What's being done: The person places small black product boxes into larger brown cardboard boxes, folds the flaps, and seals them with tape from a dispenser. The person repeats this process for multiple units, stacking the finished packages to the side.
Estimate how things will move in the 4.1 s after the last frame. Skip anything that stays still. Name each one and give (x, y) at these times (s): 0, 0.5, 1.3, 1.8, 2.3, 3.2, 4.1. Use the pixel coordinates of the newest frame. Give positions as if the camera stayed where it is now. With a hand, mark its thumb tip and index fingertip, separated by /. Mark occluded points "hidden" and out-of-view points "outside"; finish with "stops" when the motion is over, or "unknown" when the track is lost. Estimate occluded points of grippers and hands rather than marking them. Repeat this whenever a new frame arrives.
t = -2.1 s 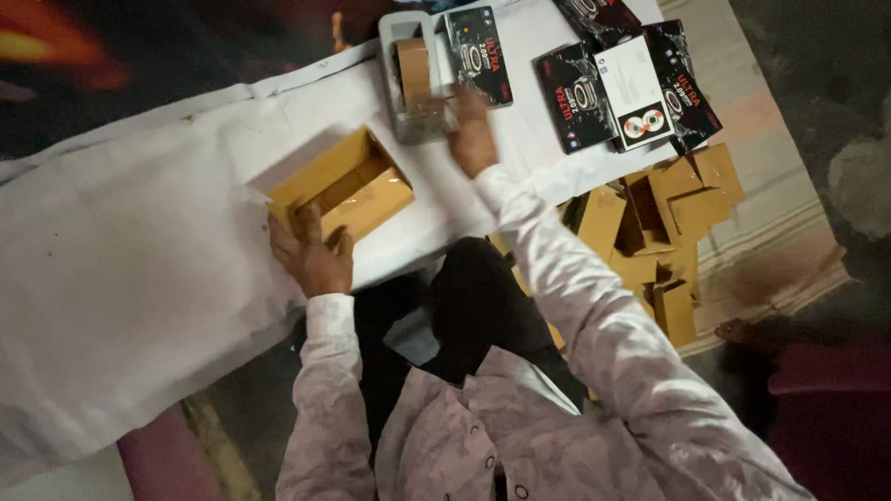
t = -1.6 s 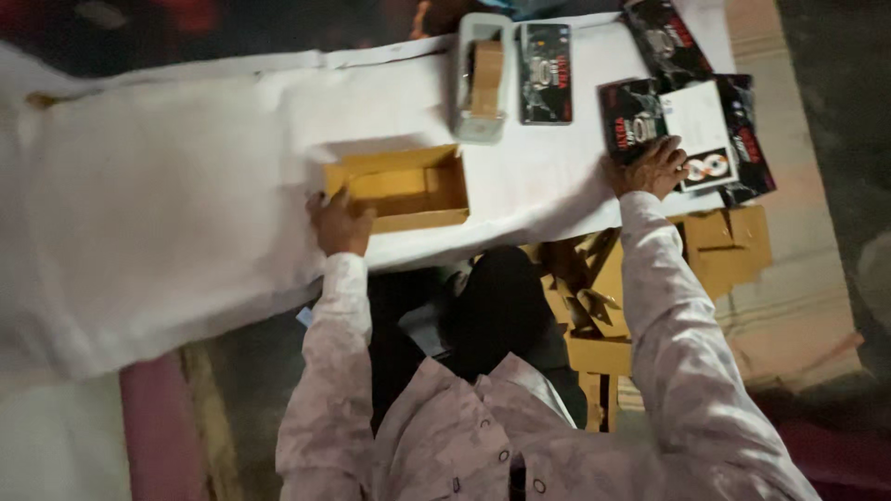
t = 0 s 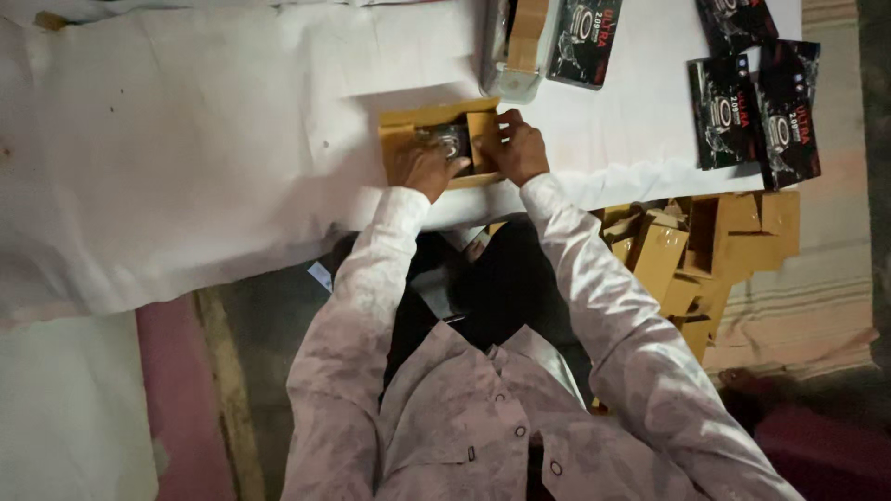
brown cardboard box: (440, 143) (448, 142) (454, 148) (447, 137) (444, 151) (453, 148) (454, 163)
strip of brown tape: hidden hidden hidden hidden hidden (534, 86) (454, 163)
left hand: (464, 167)/(449, 158) (464, 176)/(443, 153) (455, 163)/(408, 121) (459, 154)/(444, 110) (515, 166)/(502, 91) (503, 184)/(502, 86) (493, 190)/(399, 136)
right hand: (480, 146)/(499, 126) (485, 127)/(498, 127) (488, 153)/(502, 91) (505, 132)/(509, 108) (527, 53)/(528, 62) (528, 108)/(528, 119) (469, 161)/(472, 148)

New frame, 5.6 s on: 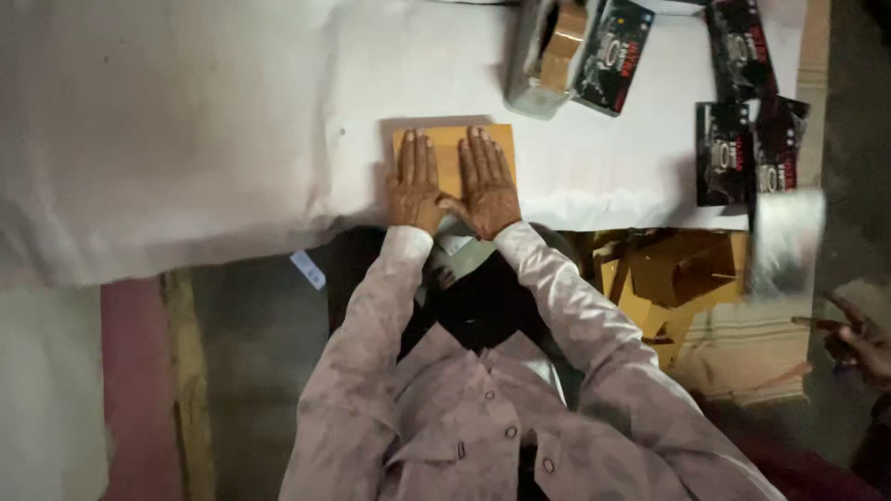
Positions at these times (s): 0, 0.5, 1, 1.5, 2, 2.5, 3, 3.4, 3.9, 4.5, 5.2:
brown cardboard box: (452, 163) (450, 164) (437, 162) (441, 158) (460, 154) (446, 153) (437, 160) (450, 159) (448, 157) (430, 135) (451, 150)
left hand: (450, 196)/(424, 146) (451, 224)/(417, 140) (453, 208)/(423, 178) (428, 210)/(414, 188) (438, 214)/(438, 165) (409, 161)/(386, 145) (416, 141)/(404, 126) (416, 136)/(410, 128) (414, 127)/(397, 131) (419, 155)/(398, 162) (484, 135)/(475, 96)
right hand: (435, 213)/(465, 150) (486, 172)/(485, 125) (398, 173)/(407, 124) (422, 167)/(429, 120) (474, 218)/(457, 187) (465, 144)/(476, 102) (420, 155)/(425, 123) (415, 130)/(423, 127) (478, 154)/(503, 140) (436, 116)/(458, 80) (467, 185)/(491, 158)

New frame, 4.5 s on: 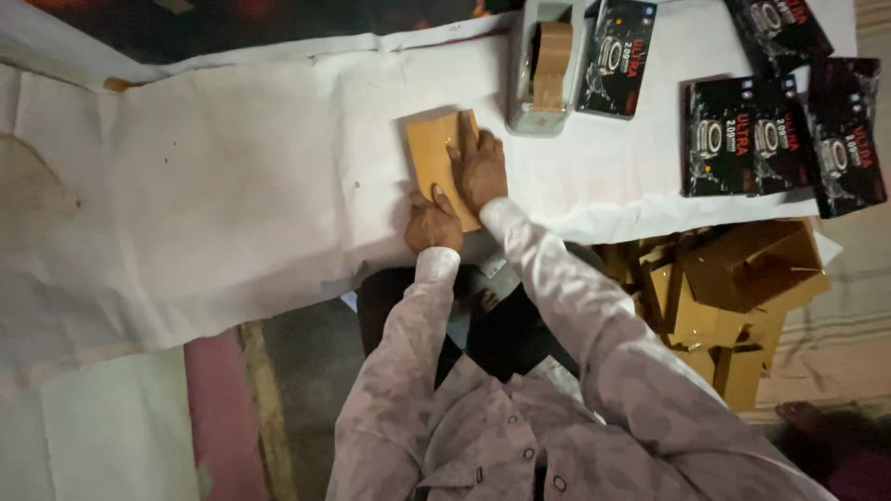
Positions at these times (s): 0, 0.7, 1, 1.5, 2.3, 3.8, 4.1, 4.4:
brown cardboard box: (447, 170) (469, 182) (462, 187) (458, 220) (845, 348) hidden hidden hidden
brown cardboard box: hidden hidden hidden hidden hidden (464, 173) (409, 128) (365, 144)
left hand: (438, 191)/(421, 198) (500, 163)/(487, 126) (466, 139)/(429, 125) (425, 186)/(401, 217) (512, 272)/(511, 270) (465, 223)/(453, 226) (410, 192)/(406, 196) (416, 221)/(410, 207)
right hand: (451, 151)/(469, 114) (489, 213)/(510, 184) (490, 197)/(490, 168) (487, 235)/(519, 216) (828, 394)/(815, 388) (480, 274)/(477, 261) (517, 265)/(515, 267) (517, 228)/(512, 229)

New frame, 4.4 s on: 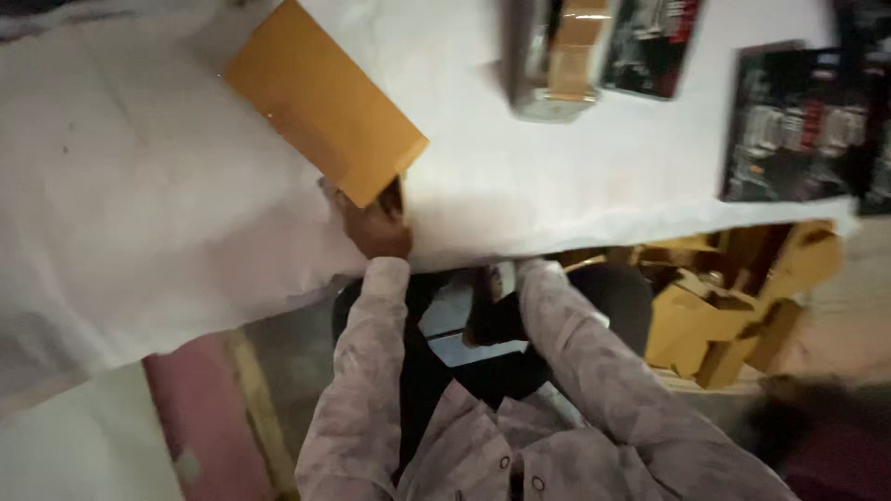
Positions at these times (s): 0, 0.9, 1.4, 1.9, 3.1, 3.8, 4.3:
brown cardboard box: (324, 106) (354, 128) (452, 147) (445, 122) (450, 110) (438, 105) (433, 111)
black product box with white back: hidden hidden (530, 270) (457, 125) (428, 142) (457, 116) (423, 139)
left hand: (390, 203)/(382, 186) (398, 204)/(387, 194) (417, 200)/(408, 203) (427, 197)/(420, 196) (374, 120)/(366, 117) (372, 135)/(379, 142) (375, 157)/(378, 159)
right hand: (507, 201)/(501, 201) (482, 263)/(475, 265) (549, 269)/(532, 245) (452, 118)/(471, 76) (443, 114)/(438, 67) (471, 85)/(483, 78) (415, 117)/(412, 99)

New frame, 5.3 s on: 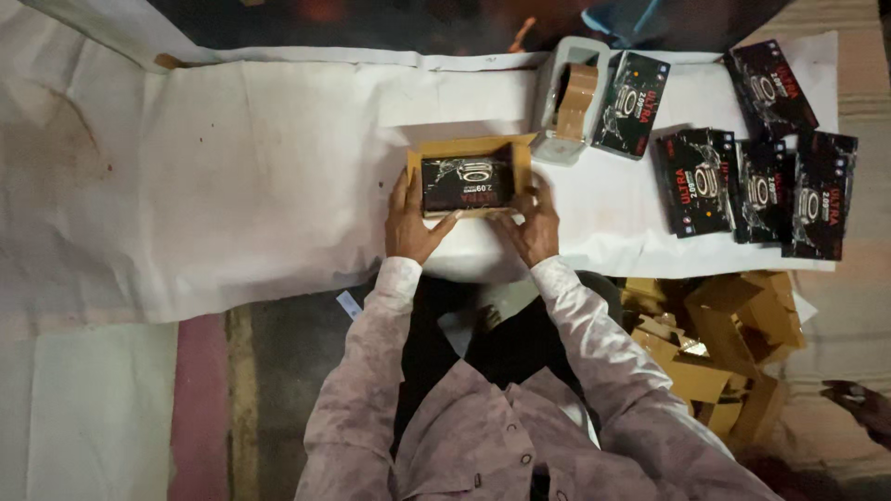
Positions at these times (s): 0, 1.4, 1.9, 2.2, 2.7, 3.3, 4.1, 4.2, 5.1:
brown cardboard box: (468, 177) (489, 179) (491, 176) (487, 177) (480, 192) stops
strip of brown tape: hidden hidden (576, 138) (564, 149) (558, 189) (482, 189) (485, 193) (485, 193) hidden
left hand: (457, 217)/(417, 173) (542, 217)/(557, 146) (543, 217)/(549, 148) (540, 214)/(536, 138) (481, 227)/(461, 158) (490, 231)/(452, 157) (496, 235)/(457, 162) (492, 235)/(456, 164) (483, 216)/(442, 185)
right hand: (494, 215)/(513, 203) (577, 121)/(584, 130) (569, 161)/(569, 166) (560, 161)/(565, 164) (557, 191)/(562, 192) (501, 188)/(516, 156) (533, 169)/(554, 125) (507, 174)/(547, 135) (448, 170)/(476, 126)

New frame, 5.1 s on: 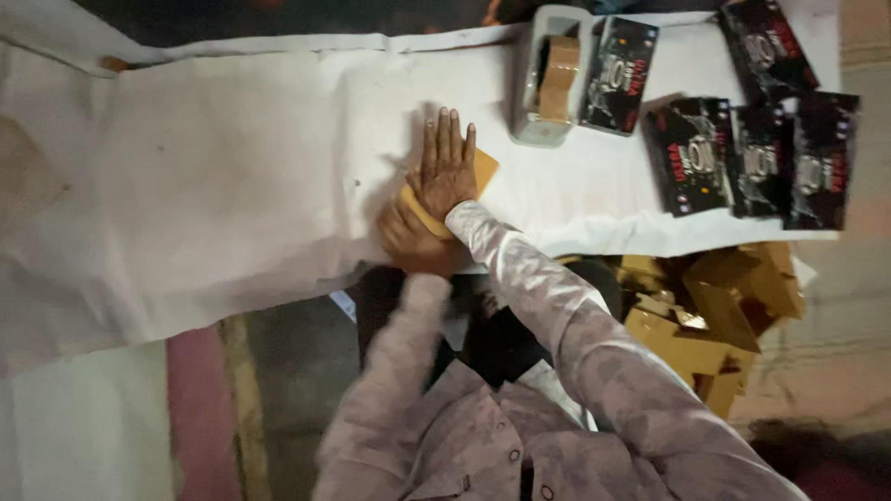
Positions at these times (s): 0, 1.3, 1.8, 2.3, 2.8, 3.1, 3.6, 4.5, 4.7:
brown cardboard box: (448, 188) (444, 227) (431, 231) (443, 217) (445, 192) (436, 180) (443, 185) (438, 224) (441, 210)
left hand: (449, 214)/(399, 188) (430, 171)/(418, 183) (423, 207)/(389, 197) (440, 206)/(399, 193) (408, 203)/(396, 190) (404, 202)/(394, 191) (410, 206)/(410, 184) (439, 198)/(417, 169) (455, 177)/(423, 144)
right hand: (407, 167)/(432, 117) (443, 241)/(459, 201) (432, 217)/(456, 185) (453, 195)/(473, 164) (418, 200)/(441, 159) (404, 184)/(432, 136) (410, 192)/(412, 144) (445, 220)/(443, 183) (467, 224)/(490, 201)

